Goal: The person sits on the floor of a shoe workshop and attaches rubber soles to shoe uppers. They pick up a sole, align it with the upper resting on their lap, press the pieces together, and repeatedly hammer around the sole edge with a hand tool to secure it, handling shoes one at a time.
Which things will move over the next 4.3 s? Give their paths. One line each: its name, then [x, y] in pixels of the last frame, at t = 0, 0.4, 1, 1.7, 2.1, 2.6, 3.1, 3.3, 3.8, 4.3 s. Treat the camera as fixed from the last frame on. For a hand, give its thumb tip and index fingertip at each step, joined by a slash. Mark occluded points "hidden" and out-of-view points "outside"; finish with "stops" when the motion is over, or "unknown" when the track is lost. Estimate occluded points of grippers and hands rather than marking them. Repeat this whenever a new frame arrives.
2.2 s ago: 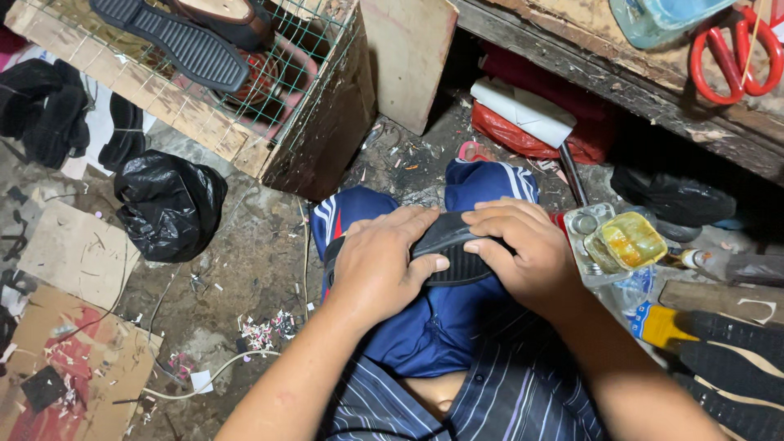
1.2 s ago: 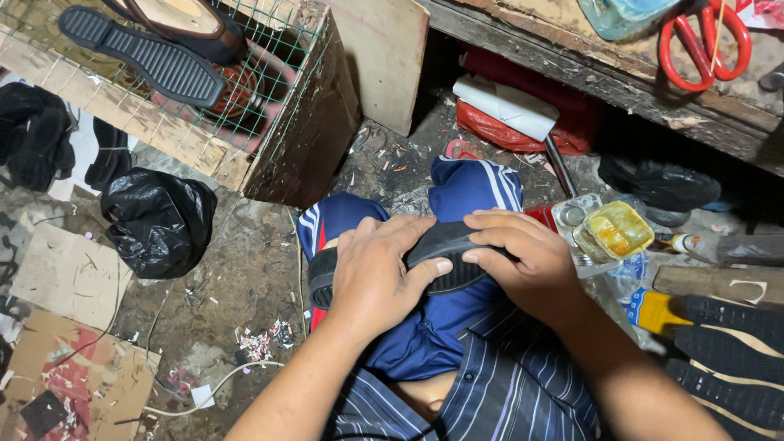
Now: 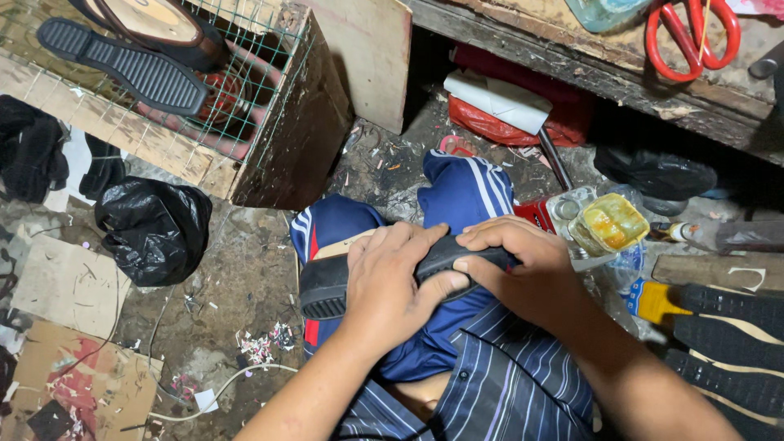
black shoe with brown strap and ribbed sole: [426, 262] [427, 265] [434, 265] [435, 268] [440, 235] [376, 282] [396, 271] [399, 274] [407, 280] [415, 280]
left hand: [462, 282]/[439, 230] [461, 274]/[441, 235] [466, 269]/[444, 241] [463, 283]/[443, 242] [435, 250]/[405, 217] [321, 307]/[285, 271] [394, 279]/[381, 265] [395, 280]/[381, 269] [399, 294]/[400, 256] [420, 294]/[400, 257]
right hand: [465, 264]/[473, 245] [487, 271]/[487, 240] [480, 268]/[490, 247] [487, 274]/[501, 254] [473, 288]/[518, 204] [443, 302]/[422, 252] [416, 272]/[424, 259] [419, 272]/[426, 261] [444, 298]/[451, 254] [449, 292]/[462, 261]

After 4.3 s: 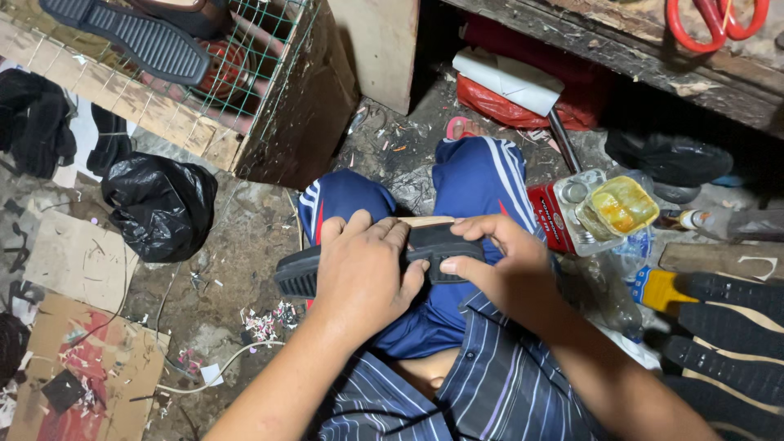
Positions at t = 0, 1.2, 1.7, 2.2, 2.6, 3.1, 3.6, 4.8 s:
black shoe with brown strap and ribbed sole: [416, 254] [392, 253] [382, 256] [384, 261] [372, 262] [365, 270] [348, 272] [385, 283]
left hand: [420, 267]/[402, 230] [364, 273]/[357, 237] [374, 264]/[357, 257] [374, 268]/[356, 262] [350, 272]/[339, 252] [347, 278]/[334, 268] [326, 290]/[312, 245] [381, 304]/[372, 238]
right hand: [450, 266]/[464, 236] [431, 263]/[421, 234] [396, 264]/[404, 250] [401, 265]/[412, 235] [394, 271]/[389, 241] [379, 275]/[388, 249] [378, 278]/[370, 243] [406, 284]/[407, 255]

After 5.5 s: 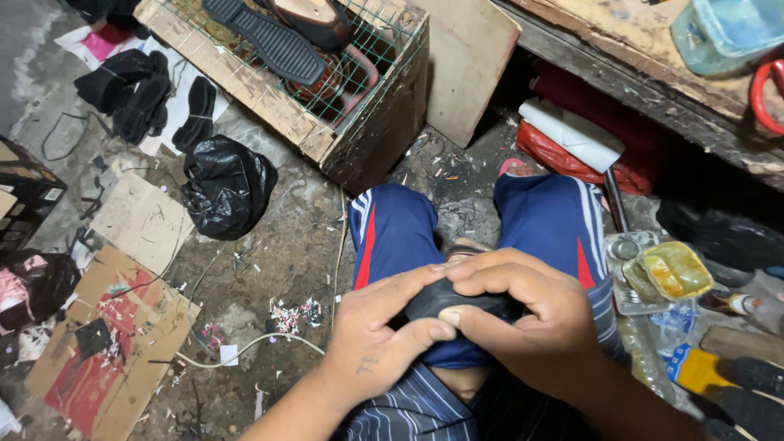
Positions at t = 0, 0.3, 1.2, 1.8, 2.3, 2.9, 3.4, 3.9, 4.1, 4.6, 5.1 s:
black shoe with brown strap and ribbed sole: [451, 300] [431, 289] [427, 291] [429, 292] [426, 291] [412, 290] [422, 293] [420, 290] [408, 288] [407, 271] [452, 263]
left hand: [444, 324]/[439, 273] [410, 302]/[406, 266] [422, 304]/[417, 275] [397, 297]/[395, 281] [406, 302]/[401, 288] [385, 290]/[379, 272] [388, 301]/[383, 287] [397, 299]/[388, 279] [391, 297]/[380, 265] [401, 317]/[381, 265] [465, 301]/[444, 247]
right hand: [460, 317]/[465, 288] [442, 307]/[442, 271] [440, 301]/[444, 286] [429, 313]/[436, 275] [434, 307]/[444, 292] [417, 307]/[422, 285] [405, 311]/[416, 287] [425, 302]/[431, 279] [427, 305]/[422, 260] [438, 322]/[431, 249] [485, 305]/[487, 248]

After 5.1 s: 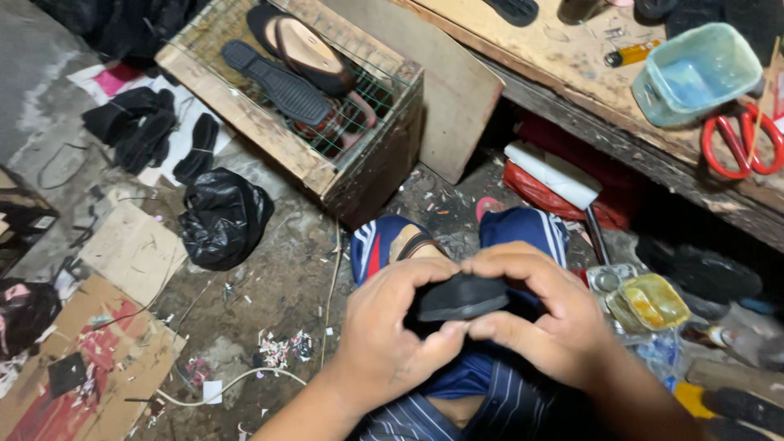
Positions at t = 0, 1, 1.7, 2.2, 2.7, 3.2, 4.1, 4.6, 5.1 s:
black shoe with brown strap and ribbed sole: [451, 289] [457, 266] [436, 256] [461, 260] [465, 250] [455, 256] [471, 253] stops
cobbler's hammer with wooden handle: hidden hidden hidden outside [778, 178] [509, 250] [471, 277] [685, 281] [559, 271]
left hand: [463, 324]/[444, 273] [431, 300]/[409, 253] [429, 279]/[413, 248] [410, 271]/[400, 245] [414, 246]/[408, 232] [409, 253]/[402, 234] [419, 249]/[413, 234] [418, 244]/[416, 232] [414, 244]/[413, 231]
right hand: [481, 330]/[482, 275] [489, 291]/[499, 235] [435, 275]/[438, 239] outside [704, 257]/[765, 232] [516, 303]/[537, 274] [496, 339]/[501, 313] [578, 350]/[578, 331] [555, 336]/[575, 331]

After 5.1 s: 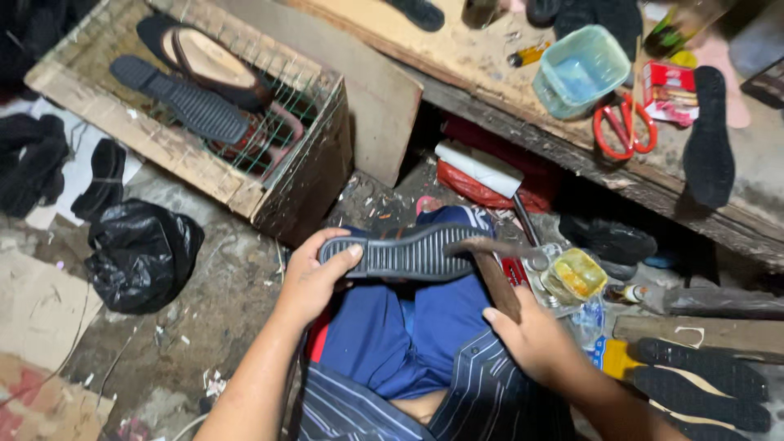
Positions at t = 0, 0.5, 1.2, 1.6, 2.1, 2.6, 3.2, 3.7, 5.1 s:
black shoe with brown strap and ribbed sole: [407, 255] [387, 279] [384, 312] [384, 317] [382, 316] [370, 316] [390, 319] [390, 295] [381, 313]
cobbler's hammer with wooden handle: [492, 257] [567, 263] [481, 282] [459, 272] [455, 282] [424, 266] [469, 278] [464, 258] [494, 283]
left hand: [353, 251]/[351, 238] [325, 255]/[330, 250] [377, 240]/[359, 260] [373, 238]/[360, 257] [321, 238]/[338, 251] [325, 248]/[324, 274] [341, 268]/[357, 259] [359, 235]/[379, 244] [417, 347]/[392, 287]
right hand: [496, 318]/[513, 310] [530, 324]/[530, 310] [466, 305]/[467, 316] [431, 296]/[438, 297] [418, 307]/[424, 301] [383, 288]/[393, 281] [436, 299]/[450, 297] [423, 286]/[451, 270] [444, 304]/[474, 297]

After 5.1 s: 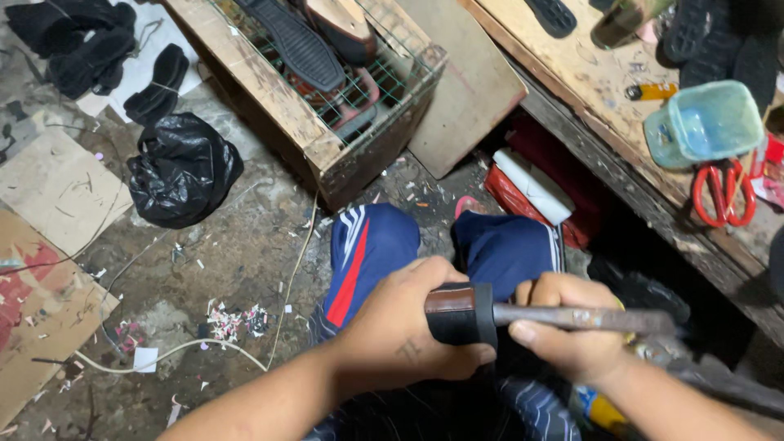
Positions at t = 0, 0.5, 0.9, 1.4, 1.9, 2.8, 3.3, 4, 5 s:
black shoe with brown strap and ribbed sole: [459, 315] [426, 290] [391, 279] [377, 237] [389, 221] [405, 233] [417, 228] [448, 303] [412, 282]
cobbler's hammer with wooden handle: [576, 318] [527, 305] [505, 306] [492, 297] [491, 292] [475, 259] [494, 304] [529, 360] [492, 290]
left hand: [493, 361]/[475, 292] [433, 333]/[428, 280] [430, 366]/[412, 317] [377, 259]/[365, 238] [396, 255]/[361, 228] [401, 281]/[360, 234] [420, 298]/[382, 235] [399, 205]/[448, 231] [395, 175]/[431, 211]
right hand: [515, 323]/[547, 325] [502, 309]/[510, 320] [468, 326]/[487, 329] [454, 308]/[470, 315] [443, 306]/[473, 311] [434, 268]/[445, 279] [444, 324]/[465, 292] [477, 362]/[502, 357] [446, 302]/[466, 305]

